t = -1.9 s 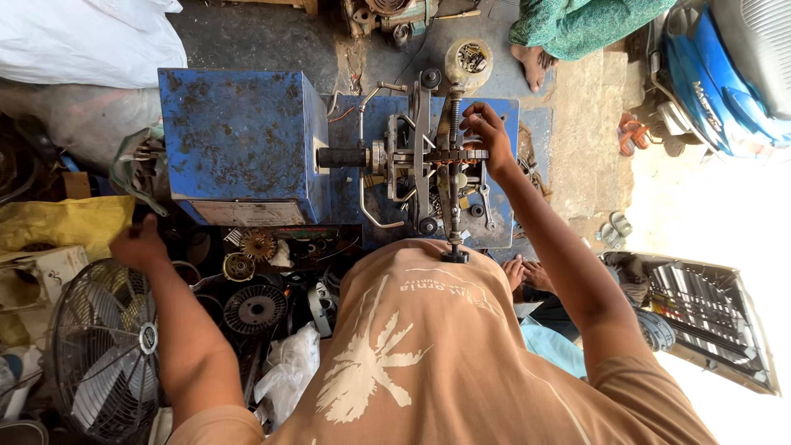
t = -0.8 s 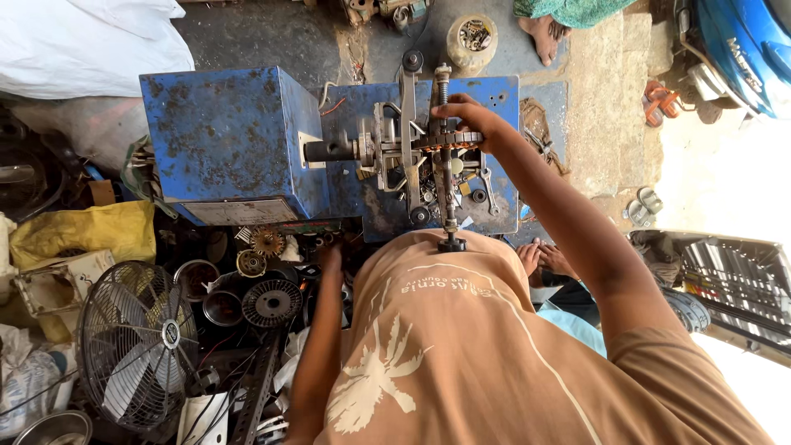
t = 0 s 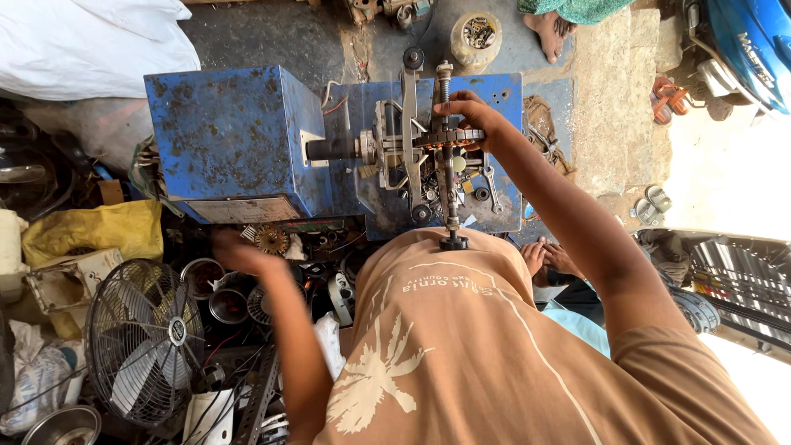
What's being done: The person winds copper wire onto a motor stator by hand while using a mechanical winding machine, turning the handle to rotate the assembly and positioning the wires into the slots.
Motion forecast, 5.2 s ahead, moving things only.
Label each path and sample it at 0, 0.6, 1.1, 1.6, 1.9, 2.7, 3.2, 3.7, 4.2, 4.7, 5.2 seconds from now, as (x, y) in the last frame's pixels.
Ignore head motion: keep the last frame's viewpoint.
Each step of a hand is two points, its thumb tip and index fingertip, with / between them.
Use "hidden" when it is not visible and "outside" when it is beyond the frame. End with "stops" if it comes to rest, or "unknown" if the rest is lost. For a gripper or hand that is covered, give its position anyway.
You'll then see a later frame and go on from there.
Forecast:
left hand: (219, 237)/(235, 237) (160, 172)/(177, 156) (164, 172)/(179, 157) (169, 173)/(178, 159) (166, 173)/(180, 158) (164, 173)/(173, 156) (165, 170)/(174, 158) (165, 170)/(176, 154) (166, 169)/(176, 154) (164, 170)/(177, 155) (163, 171)/(169, 162)

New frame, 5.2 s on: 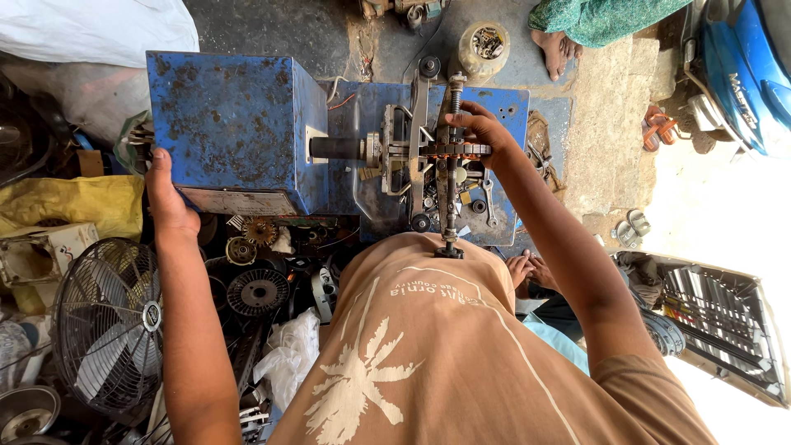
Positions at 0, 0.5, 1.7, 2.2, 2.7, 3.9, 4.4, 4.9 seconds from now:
left hand: (159, 154)/(165, 144) (159, 153)/(176, 136) (148, 143)/(162, 128) (146, 152)/(161, 136) (145, 153)/(155, 140) (150, 154)/(163, 140) stops
right hand: (451, 120)/(457, 105) (450, 118)/(459, 104) (443, 111)/(446, 97) (444, 110)/(446, 93) (447, 115)/(449, 99) stops

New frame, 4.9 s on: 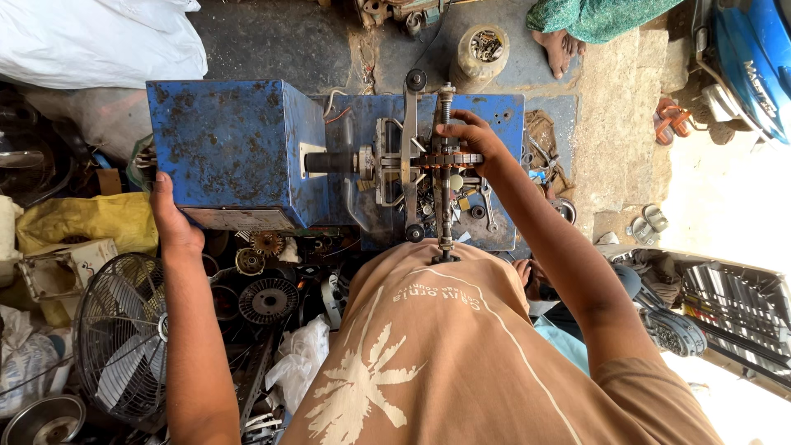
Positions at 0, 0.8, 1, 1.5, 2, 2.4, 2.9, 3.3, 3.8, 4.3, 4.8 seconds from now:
motor stator with copper windings: (449, 159) (451, 161) (453, 161) (465, 150) (460, 150) (457, 153) stops
right hand: (442, 130)/(447, 113) (443, 130)/(448, 114) (445, 131)/(450, 114) (455, 119)/(457, 105) (448, 119)/(448, 106) stops

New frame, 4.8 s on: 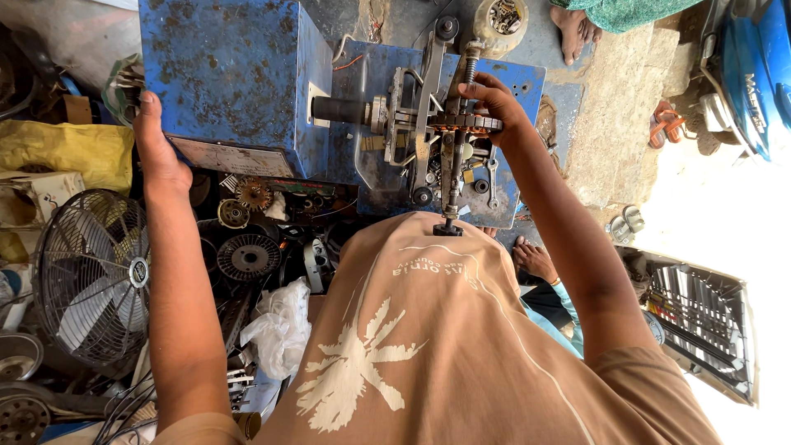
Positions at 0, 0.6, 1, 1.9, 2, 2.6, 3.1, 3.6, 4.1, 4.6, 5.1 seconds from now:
motor stator with copper windings: (466, 124) (467, 121) (469, 122) (494, 120) (496, 119) stops
left hand: (145, 98)/(165, 79) (145, 96)/(157, 87) (315, 86)/(311, 87) (476, 92)/(472, 92) (480, 92)/(472, 97) (495, 98)/(481, 86) (505, 86)/(497, 88) (513, 82)/(507, 80) stops
right hand: (463, 88)/(466, 74) (504, 88)/(515, 83) (442, 140)/(474, 113) (482, 126)/(517, 102) (488, 127)/(516, 106) (522, 126)/(504, 113) (524, 109)/(500, 110) (509, 121)/(501, 110) (508, 130)/(507, 105) (512, 125)/(506, 106) (503, 130)/(505, 103)

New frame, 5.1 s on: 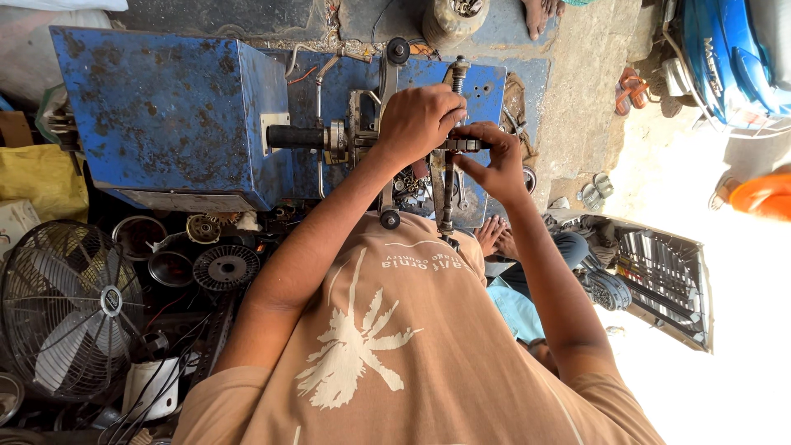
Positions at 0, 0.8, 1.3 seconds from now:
left hand: (465, 113)/(459, 109) (463, 113)/(457, 111) (449, 114)/(440, 111)

